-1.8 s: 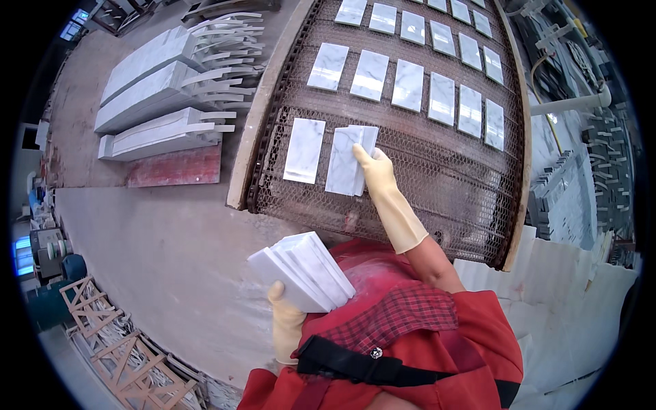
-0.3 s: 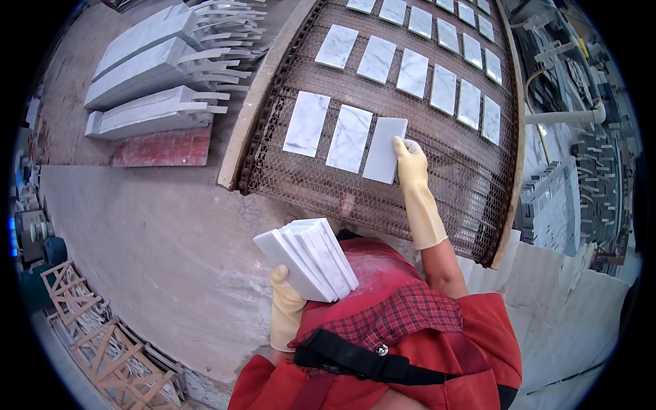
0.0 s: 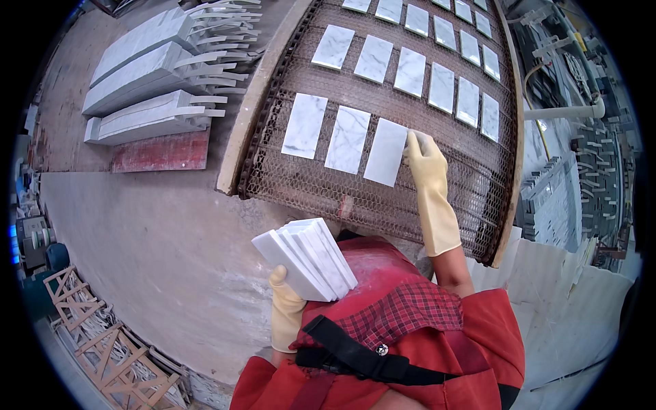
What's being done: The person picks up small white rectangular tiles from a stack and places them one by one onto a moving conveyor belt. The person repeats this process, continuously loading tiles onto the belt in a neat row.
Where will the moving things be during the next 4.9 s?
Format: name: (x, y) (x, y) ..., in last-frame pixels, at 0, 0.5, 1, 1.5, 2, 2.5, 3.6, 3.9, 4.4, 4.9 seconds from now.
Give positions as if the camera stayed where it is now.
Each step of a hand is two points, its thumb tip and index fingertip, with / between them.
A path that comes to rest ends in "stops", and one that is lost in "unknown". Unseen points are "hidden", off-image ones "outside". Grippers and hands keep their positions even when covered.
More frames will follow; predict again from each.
stack of white marble tiles: (306, 259) (294, 266) (294, 266) (294, 263) (311, 227) (366, 195) (333, 225) stops
white marble tile: (304, 126) (302, 133) (302, 134) (306, 128) (335, 82) stops
white marble tile: (385, 152) (394, 124) stops
white marble tile: hidden hidden hidden hidden hidden hidden (440, 144) (451, 146) (458, 151) (462, 144)
left hand: (276, 267)/(298, 239) (269, 278)/(283, 248) (265, 276)/(284, 250) (262, 274)/(281, 248) (280, 223)/(305, 206) (324, 191)/(346, 183) (314, 225)/(327, 204) stops
right hand: (405, 136)/(407, 132) (292, 115)/(302, 89) (291, 113)/(308, 94) (294, 110)/(307, 87) (334, 234)/(334, 220) (404, 184)/(391, 185) (439, 121)/(432, 129) (457, 132)/(450, 140) (463, 139)/(474, 139) (408, 128)/(427, 108)

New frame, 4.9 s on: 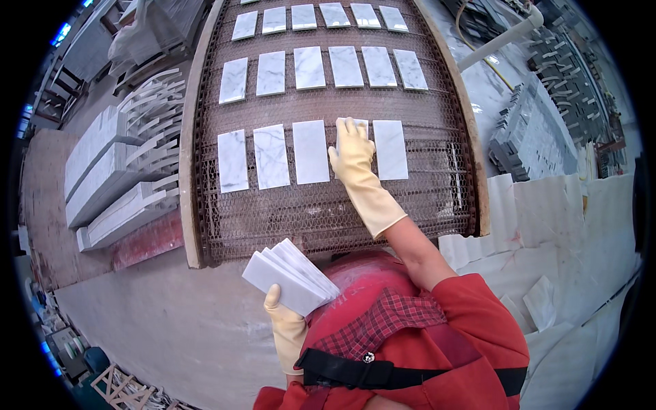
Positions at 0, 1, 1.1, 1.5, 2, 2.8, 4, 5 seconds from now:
stack of white marble tiles: (290, 278) (290, 253) (295, 245) (311, 241) (306, 254) (298, 266) (291, 286) (257, 307)
white marble tile: (390, 150) (390, 150) (390, 150) (390, 150) (390, 150) (390, 150) (388, 127) (383, 138)
white marble tile: hidden hidden hidden hidden (408, 160) (418, 137) stops
left hand: (271, 286)/(281, 258) (266, 262)/(290, 226) (267, 252)/(293, 218) (288, 241)/(309, 220) (301, 257)/(303, 238) (284, 273)/(294, 247) (275, 297)/(289, 266) (239, 313)/(248, 291)
right hand: (334, 150)/(343, 122) (309, 257)/(313, 252) (312, 248)/(314, 248) (331, 230)/(329, 233) (421, 159)/(418, 158) (412, 151)/(416, 150) (377, 132)/(392, 118) (259, 258)/(265, 258)

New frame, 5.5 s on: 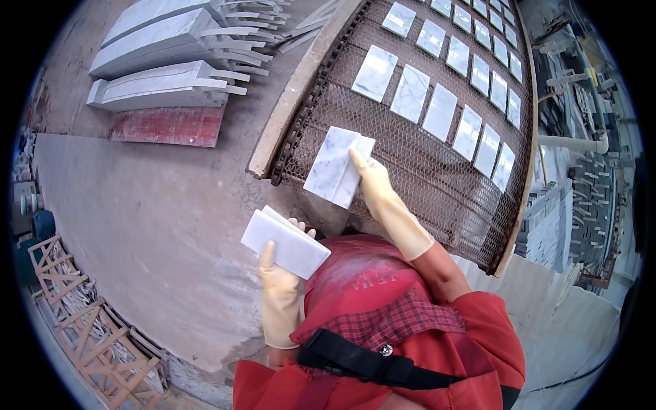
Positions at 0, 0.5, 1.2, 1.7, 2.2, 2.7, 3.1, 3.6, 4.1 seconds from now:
stack of white marble tiles: (286, 242) (307, 239) (379, 227) hidden hidden hidden hidden hidden hidden
white marble tile: (330, 164) (342, 159) (342, 159) (342, 159) (342, 159) (342, 159) (342, 159) (342, 159) hidden
white marble tile: (352, 176) (370, 179) (382, 173) (382, 173) (382, 173) (382, 173) (382, 173) (382, 173) hidden
white marble tile: hidden hidden hidden (432, 189) (435, 209) (444, 209) (444, 209) (444, 209) hidden
left hand: (268, 242)/(282, 220) (291, 238)/(307, 216) (380, 219)/(388, 201) (367, 216)/(367, 203) (366, 223)/(365, 210) (358, 231)/(356, 218) (328, 239)/(330, 220) (176, 283)/(175, 272) (130, 242)/(136, 240)
right hand: (353, 151)/(345, 160) (377, 166)/(369, 172) (393, 227)/(375, 228) (411, 194)/(403, 196) (433, 204)/(425, 205) (452, 217)/(452, 210) (386, 226)/(380, 213) (194, 258)/(187, 248) (146, 210)/(147, 205)

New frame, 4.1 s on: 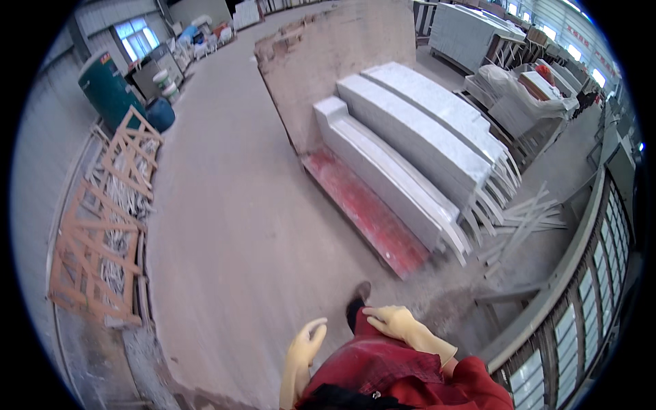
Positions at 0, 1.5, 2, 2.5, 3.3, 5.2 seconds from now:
stack of white marble tiles: hidden (339, 112) (335, 117) (341, 117) (345, 139) outside
left hand: (324, 328)/(320, 323) (345, 112)/(348, 108) (348, 118)/(351, 116) (338, 123)/(342, 109) (342, 125)/(357, 141) outside
right hand: (370, 318)/(366, 309) (349, 167)/(354, 174) (346, 164)/(350, 173) (348, 162)/(351, 168) (348, 138)/(347, 152) outside

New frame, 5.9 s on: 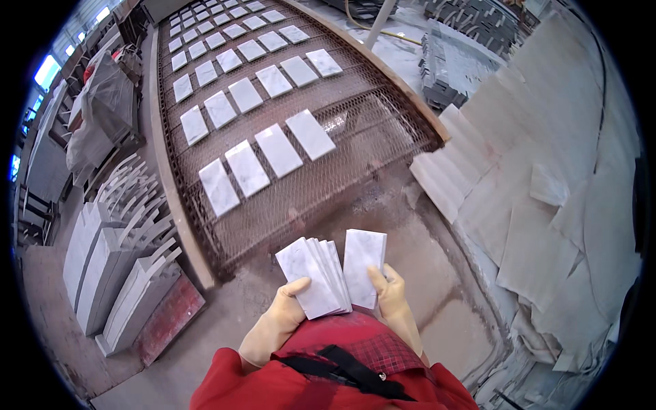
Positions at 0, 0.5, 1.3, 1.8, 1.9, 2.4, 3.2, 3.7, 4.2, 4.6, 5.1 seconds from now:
stack of white marble tiles: (313, 277) (308, 211) (357, 222) (361, 218) (362, 218) (359, 215) (332, 232) (328, 245) (348, 221) (375, 225) (339, 272)
white marble tile: (364, 266) (352, 128) (338, 117) (340, 117) (340, 117) (340, 117) (335, 118) (331, 122) stops
white marble tile: hidden hidden (340, 118) (350, 115) (357, 113) (364, 110) (364, 110) (357, 111) stops
left hand: (304, 279)/(331, 268) (296, 213)/(318, 205) (354, 231)/(345, 219) (358, 226)/(347, 214) (359, 226)/(348, 215) (357, 226)/(345, 209) (328, 245)/(319, 225) (324, 259)/(314, 240) (353, 232)/(338, 208) (371, 231)/(362, 222) (329, 282)/(329, 264)
right hand: (368, 268)/(362, 267) (354, 137)/(358, 147) (337, 114)/(341, 126) (351, 103)/(355, 112) (357, 102)/(360, 111) (342, 140)/(332, 125) (336, 151)/(326, 133) (349, 123)/(353, 101) (367, 154)/(355, 150) (381, 209)/(368, 217) (345, 224)/(338, 227)

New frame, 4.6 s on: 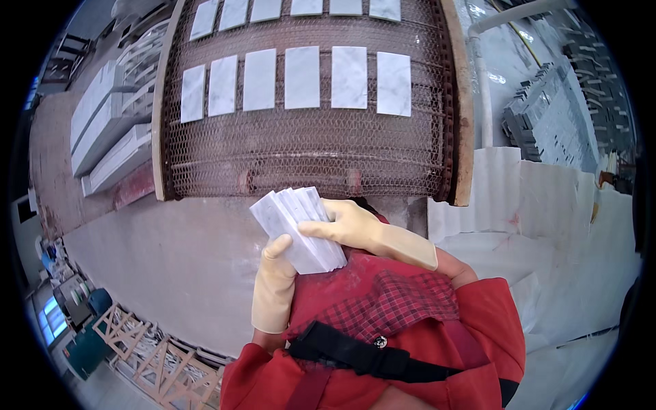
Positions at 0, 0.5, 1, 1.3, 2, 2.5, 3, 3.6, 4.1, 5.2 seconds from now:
stack of white marble tiles: (297, 230) (257, 237) (226, 288) (227, 287) (224, 250) (212, 249) (234, 225) hidden hidden hidden
white marble tile: hidden (273, 217) (199, 184) (202, 181) stops
white marble tile: hidden (295, 190) (212, 153) (219, 159) (235, 172) (226, 179) stops
white marble tile: hidden hidden hidden hidden hidden hidden hidden (291, 151) (319, 164) (319, 157)
white marble tile: hidden hidden hidden hidden hidden hidden hidden hidden (329, 145) (358, 159)
left hand: (282, 236)/(301, 209) (240, 242)/(257, 222) (216, 296)/(223, 276) (219, 294)/(226, 273) (215, 254)/(222, 234) (201, 257)/(215, 230) (212, 226)/(227, 203) (221, 235)/(233, 217) (220, 237)/(230, 221) (222, 242)/(234, 226)
right hand: (300, 226)/(300, 213) (273, 205)/(273, 199) (196, 165)/(205, 167) (201, 160)/(211, 164) (228, 158)/(232, 159) (232, 174)/(243, 159) (232, 222)/(233, 216) (274, 166)/(282, 161) (311, 158)/(318, 156) (364, 147)/(371, 151)

